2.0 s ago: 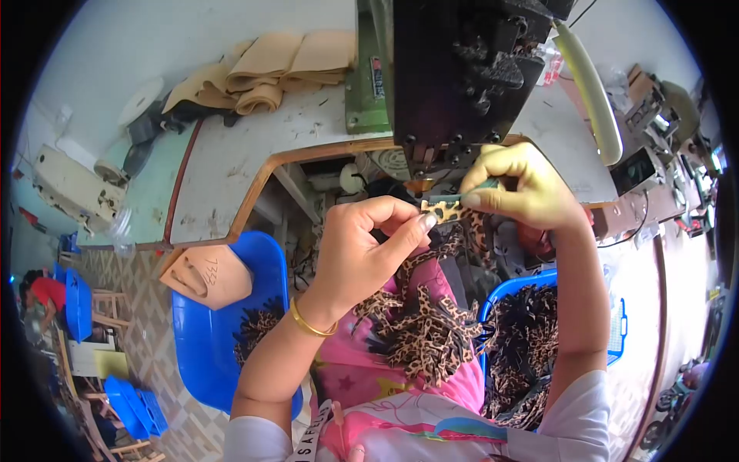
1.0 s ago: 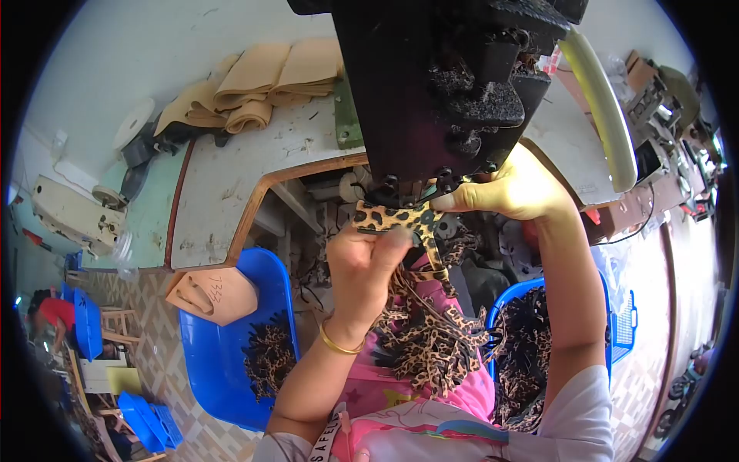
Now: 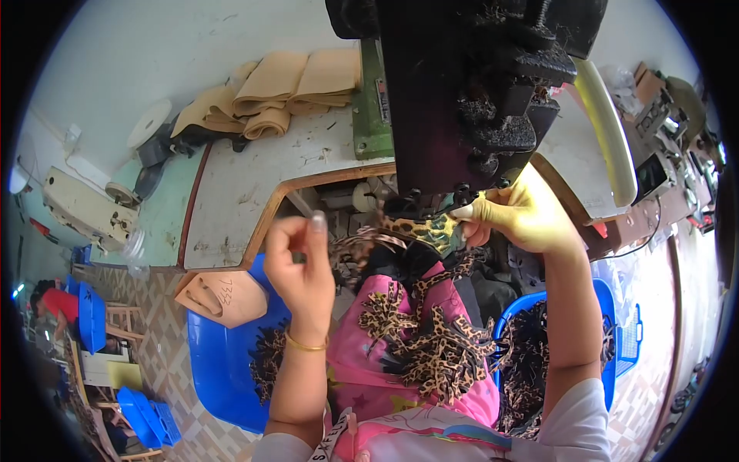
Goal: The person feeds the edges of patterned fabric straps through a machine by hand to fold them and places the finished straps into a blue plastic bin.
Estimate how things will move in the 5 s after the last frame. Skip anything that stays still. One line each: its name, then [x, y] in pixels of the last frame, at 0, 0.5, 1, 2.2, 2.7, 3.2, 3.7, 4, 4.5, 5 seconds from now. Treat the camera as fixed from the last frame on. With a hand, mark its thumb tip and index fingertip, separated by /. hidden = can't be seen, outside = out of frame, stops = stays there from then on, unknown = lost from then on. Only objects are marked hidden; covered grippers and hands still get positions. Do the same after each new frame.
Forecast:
leopard-print fabric strap: [425, 232] [406, 238] [432, 261] [425, 230] [403, 235] [432, 228] [457, 225] [460, 222] [448, 219] [417, 231]
left hand: [322, 214]/[323, 230] [381, 246]/[383, 262] [414, 259]/[415, 257] [392, 242]/[399, 247] [366, 238]/[374, 248] [427, 237]/[421, 241] [437, 241]/[432, 248] [437, 239]/[432, 251] [405, 234]/[396, 251] [342, 231]/[337, 248]
right hand: [456, 207]/[463, 216] [435, 235]/[463, 248] [436, 282]/[451, 284] [460, 223]/[445, 207] [437, 241]/[443, 197] [441, 234]/[458, 204] [485, 198]/[483, 170] [483, 187]/[483, 173] [485, 216]/[492, 194] [471, 222]/[489, 207]

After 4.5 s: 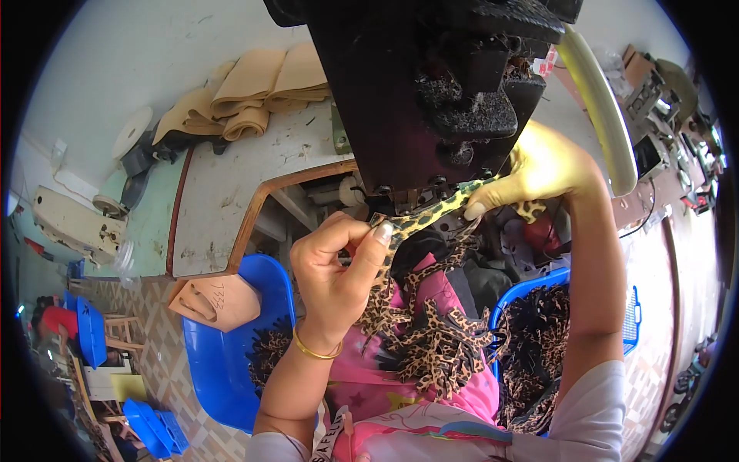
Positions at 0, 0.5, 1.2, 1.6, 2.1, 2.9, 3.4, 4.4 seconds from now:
leopard-print fabric strap: [430, 214] [397, 229] [405, 226] [395, 258] [424, 240] [436, 223] [436, 223] [332, 247]
left hand: [385, 232]/[376, 250] [318, 232]/[315, 250] [392, 238]/[388, 253] [390, 265]/[380, 256] [414, 247]/[414, 251] [400, 238]/[416, 242] [418, 234]/[434, 249] [299, 254]/[301, 259]
right hand: [470, 208]/[477, 185] [454, 216]/[474, 199] [438, 218]/[447, 187] [447, 270]/[442, 259] [436, 266]/[442, 249] [459, 211]/[462, 198] [451, 184]/[456, 186] [407, 261]/[443, 263]

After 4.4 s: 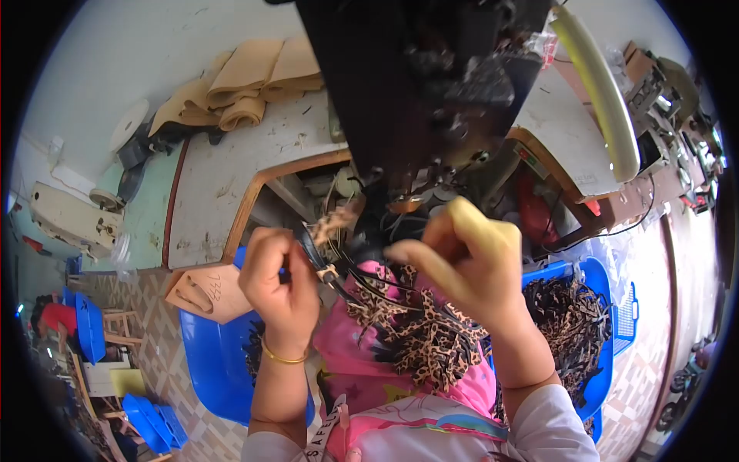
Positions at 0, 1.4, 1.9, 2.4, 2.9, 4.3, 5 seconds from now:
leopard-print fabric strap: hidden [401, 316] [421, 266] [443, 204] [399, 216] [335, 224] [410, 215]
right hand: [403, 248]/[441, 251] [428, 348]/[432, 327] unknown

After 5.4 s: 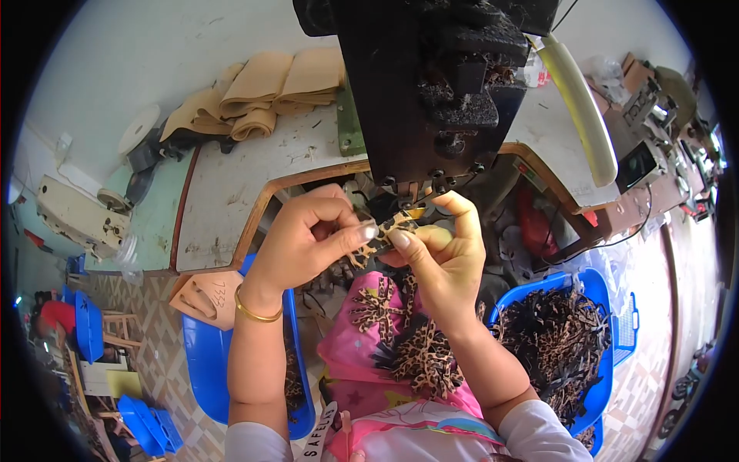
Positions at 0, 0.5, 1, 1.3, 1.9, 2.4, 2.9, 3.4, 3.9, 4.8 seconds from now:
leopard-print fabric strap: [387, 233] [441, 232] [440, 214] [409, 219] [385, 226] [410, 218] [424, 219] [420, 211] [416, 219] [416, 253]
left hand: [372, 238]/[364, 235] [412, 240]/[410, 245] [406, 223]/[409, 235] [377, 227]/[386, 240] [353, 227]/[358, 239] [403, 231]/[398, 230] [410, 223]/[406, 240] [361, 224]/[355, 243] [314, 212]/[308, 226] [396, 259]/[394, 245]
right hand: [401, 235]/[430, 196] [461, 241]/[453, 247] [466, 206]/[451, 215] [440, 204]/[427, 200] [413, 233]/[422, 200] [419, 225]/[430, 183] [441, 205]/[440, 170] [473, 197]/[480, 184] [436, 213]/[468, 205] [443, 257]/[446, 251]

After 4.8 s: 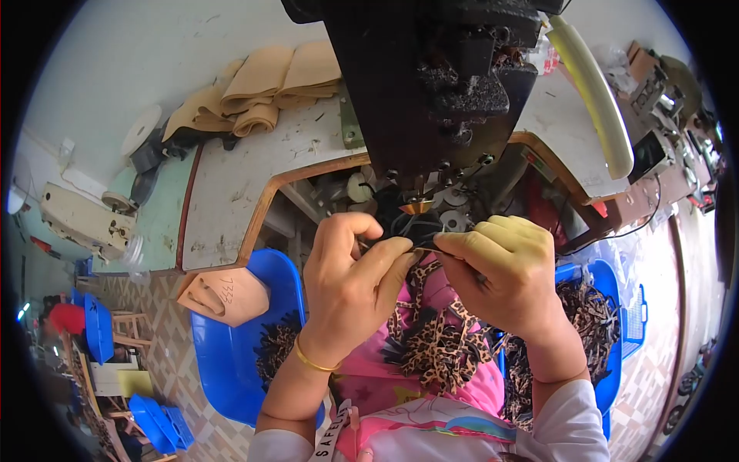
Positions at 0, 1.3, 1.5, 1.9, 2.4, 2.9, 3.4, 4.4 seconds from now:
leopard-print fabric strap: [423, 248] [442, 209] [441, 212] [424, 214] [325, 262] [289, 373] hidden hidden
leopard-print fabric strap: hidden hidden hidden hidden hidden [459, 321] [427, 295] [414, 214]
left hand: [402, 255]/[400, 240] [413, 223]/[427, 230] [413, 219]/[432, 232] [395, 218]/[397, 226] [288, 248]/[296, 242] [284, 362]/[275, 366] [409, 304]/[395, 310] [388, 224]/[393, 226]
right hand: [451, 252]/[453, 247] [462, 186]/[462, 190] [457, 171]/[461, 180] [462, 190]/[455, 192] [429, 220]/[450, 222] [466, 322]/[477, 312] [448, 301]/[448, 278] [448, 214]/[428, 170]

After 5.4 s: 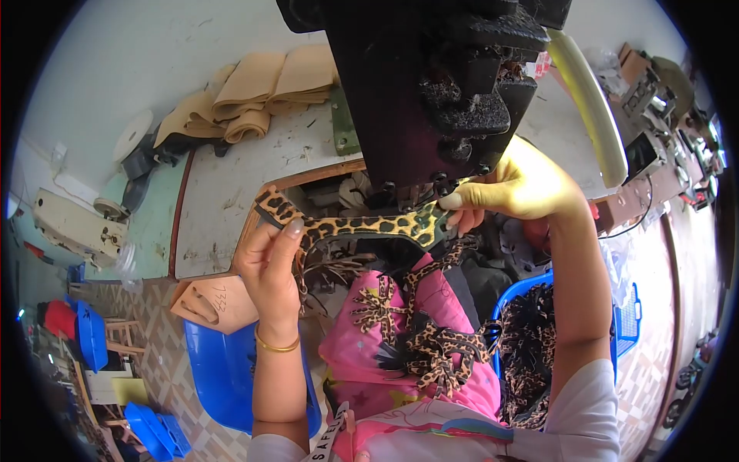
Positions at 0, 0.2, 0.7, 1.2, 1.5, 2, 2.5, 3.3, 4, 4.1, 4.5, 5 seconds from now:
leopard-print fabric strap: [364, 226] [358, 225] [386, 271] [450, 225] [456, 218] [424, 219] [393, 224] [411, 238] [424, 218] [420, 215] [417, 214] [451, 204]
left hand: [290, 226]/[295, 247] [276, 213]/[275, 242] [356, 278]/[337, 259] [423, 233]/[426, 246] [426, 220]/[430, 242] [397, 227]/[404, 240] [359, 226]/[367, 230] [406, 233]/[404, 236] [401, 226]/[395, 246] [391, 228]/[388, 248] [347, 234]/[343, 254] [372, 226]/[369, 234]
right hand: [445, 197]/[454, 209] [434, 216]/[432, 199] [418, 273]/[458, 199] [481, 228]/[474, 256] [485, 218]/[480, 248] [457, 209]/[450, 233] [422, 225]/[418, 243] [431, 223]/[443, 225] [464, 200]/[479, 177] [475, 198]/[485, 182] [480, 184]/[488, 181] [502, 180]/[523, 177]

